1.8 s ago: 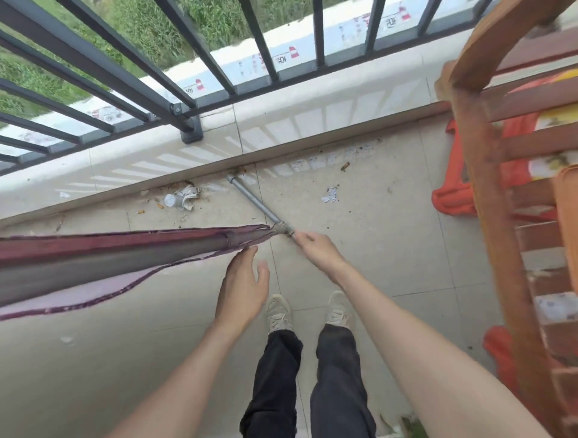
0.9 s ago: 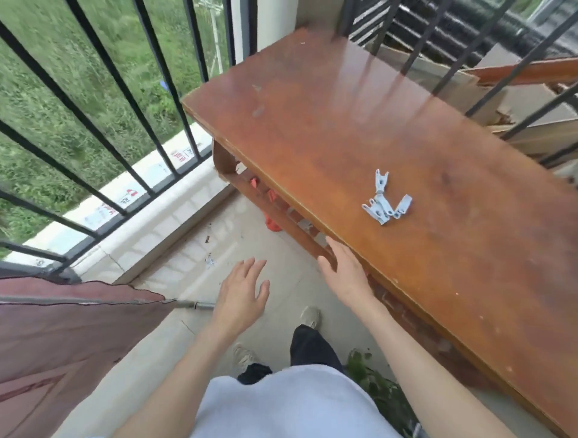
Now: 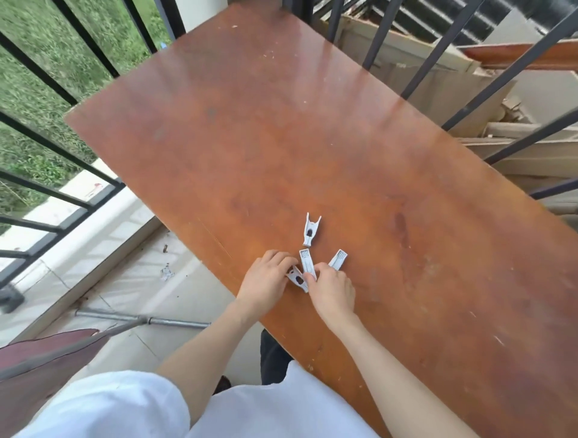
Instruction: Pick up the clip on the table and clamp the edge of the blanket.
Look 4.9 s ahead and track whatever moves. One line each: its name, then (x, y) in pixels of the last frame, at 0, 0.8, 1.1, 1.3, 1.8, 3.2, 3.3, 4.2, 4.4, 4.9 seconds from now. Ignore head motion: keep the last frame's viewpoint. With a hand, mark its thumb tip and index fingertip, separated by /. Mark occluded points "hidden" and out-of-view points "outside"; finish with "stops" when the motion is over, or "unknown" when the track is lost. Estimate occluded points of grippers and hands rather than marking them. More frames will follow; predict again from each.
pale blue plastic clip: (307, 264) (86, 301) outside outside hidden outside outside hidden hidden hidden
pale blue plastic clip: (297, 278) outside outside outside hidden hidden hidden hidden hidden hidden
left hand: (283, 273)/(296, 257) (52, 344)/(59, 333) outside outside unknown
right hand: (308, 269)/(315, 269) (115, 304)/(115, 287) outside outside unknown

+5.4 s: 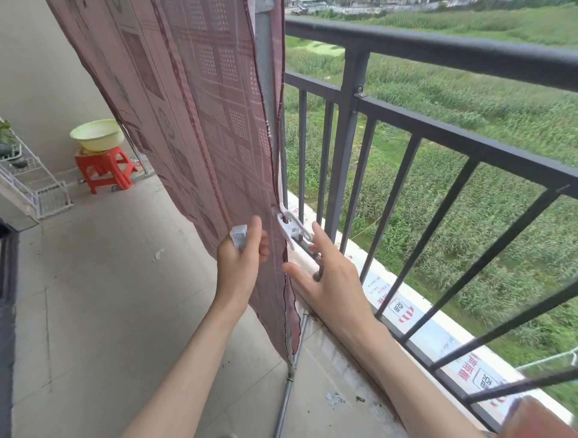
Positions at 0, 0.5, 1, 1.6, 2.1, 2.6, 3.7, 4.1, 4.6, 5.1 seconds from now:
pale blue plastic clip: (238, 237) (289, 326) (324, 305) (309, 302) (306, 329) (312, 319) (305, 303) (302, 336) (297, 329) (296, 321)
pink patterned blanket: (190, 126) (190, 126) (190, 126) (246, 204) (245, 211) (227, 207) (199, 221) (197, 223) (190, 223) (184, 223)
left hand: (255, 216)/(266, 239) (295, 299)/(304, 304) (288, 331)/(278, 327) (290, 297)/(286, 317) (292, 288)/(289, 314) (285, 290)/(285, 313) (282, 301)/(289, 317) (285, 306)/(293, 316) (285, 306)/(288, 320) (285, 304)/(286, 318)
right hand: (283, 263)/(309, 218) (285, 346)/(284, 338) (321, 316)/(319, 323) (304, 311)/(297, 313) (306, 337)/(304, 340) (316, 323)/(308, 329) (307, 305)/(297, 308) (305, 339)/(297, 352) (301, 334)/(294, 346) (300, 325)/(293, 339)

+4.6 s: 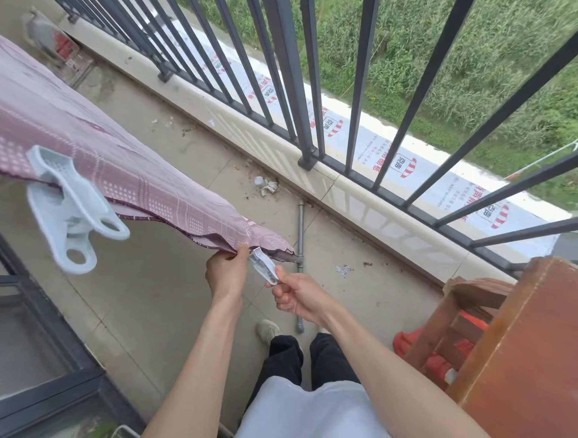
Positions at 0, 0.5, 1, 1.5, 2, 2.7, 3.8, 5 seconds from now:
pale blue plastic clip: (264, 266) (261, 256) (253, 256) (257, 251) hidden hidden hidden hidden
pink patterned blanket: (104, 158) (99, 157) (76, 140) outside stops
left hand: (242, 244)/(247, 263) (241, 241)/(245, 259) (239, 245)/(248, 261) (281, 333)/(285, 303) outside outside outside outside
right hand: (273, 267)/(266, 286) (269, 257)/(263, 277) (261, 252)/(247, 275) (316, 332)/(341, 309) outside outside outside outside

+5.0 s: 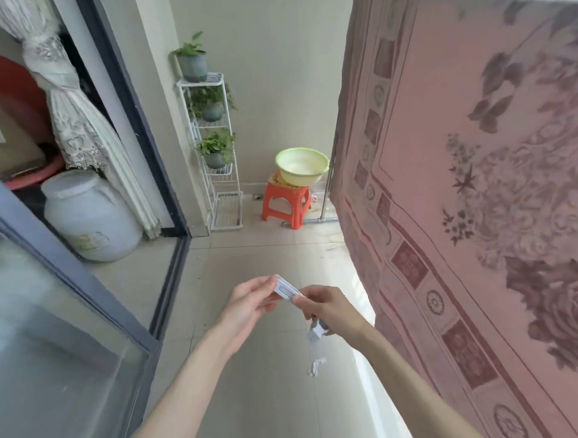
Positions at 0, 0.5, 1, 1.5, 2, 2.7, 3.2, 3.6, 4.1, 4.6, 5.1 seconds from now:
pale blue plastic clip: (286, 289) (295, 162) (290, 109) (300, 79) (340, 74) (346, 83) (343, 78) (342, 71) (343, 70) stops
pale blue plastic clip: (317, 331) (312, 172) (297, 114) (303, 84) (333, 82) (334, 86) (329, 81) (327, 76) (327, 74) (330, 73) (325, 88)
pink patterned blanket: (470, 199) (470, 199) (470, 199) (470, 199) (470, 199) (374, 49) (367, 56) (366, 53) (365, 54) (363, 52) (356, 61)
left hand: (277, 279)/(286, 283) (292, 172)/(293, 169) (293, 119)/(292, 118) (303, 85)/(303, 87) (334, 71)/(338, 70) (348, 65)/(352, 66) (352, 65)/(352, 65) (352, 61)/(351, 62) (351, 61)/(353, 62) (350, 59)/(349, 61) (329, 80)/(334, 86)
right hand: (293, 296)/(292, 305) (302, 164)/(301, 171) (291, 112)/(293, 116) (301, 81)/(301, 86) (341, 80)/(341, 77) (344, 86)/(348, 85) (339, 81)/(336, 82) (336, 73)/(334, 75) (337, 72)/(335, 72) (339, 68)/(338, 70) (331, 89)/(327, 90)

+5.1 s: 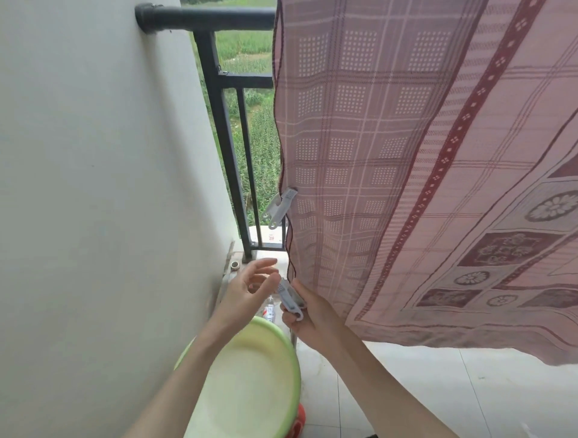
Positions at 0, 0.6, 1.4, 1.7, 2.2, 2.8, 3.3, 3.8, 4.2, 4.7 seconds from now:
pale blue plastic clip: (290, 299) (300, 316) (324, 325) (309, 320) (288, 302) (285, 295) (285, 298) (285, 298) hidden hidden
pink patterned blanket: (433, 181) (433, 181) (403, 201) (384, 204) (374, 207) (372, 208) outside stops
left hand: (284, 273)/(283, 264) (290, 303)/(293, 297) (290, 286)/(289, 288) (286, 284)/(285, 289) (288, 280)/(284, 290) (280, 282)/(279, 290) (291, 341)/(277, 320) (529, 349)/(492, 307) outside outside
right hand: (285, 279)/(280, 290) (300, 322)/(294, 325) (326, 330)/(321, 336) (310, 328)/(307, 335) (286, 314)/(280, 315) (281, 306)/(276, 305) (355, 350)/(362, 334) outside outside outside

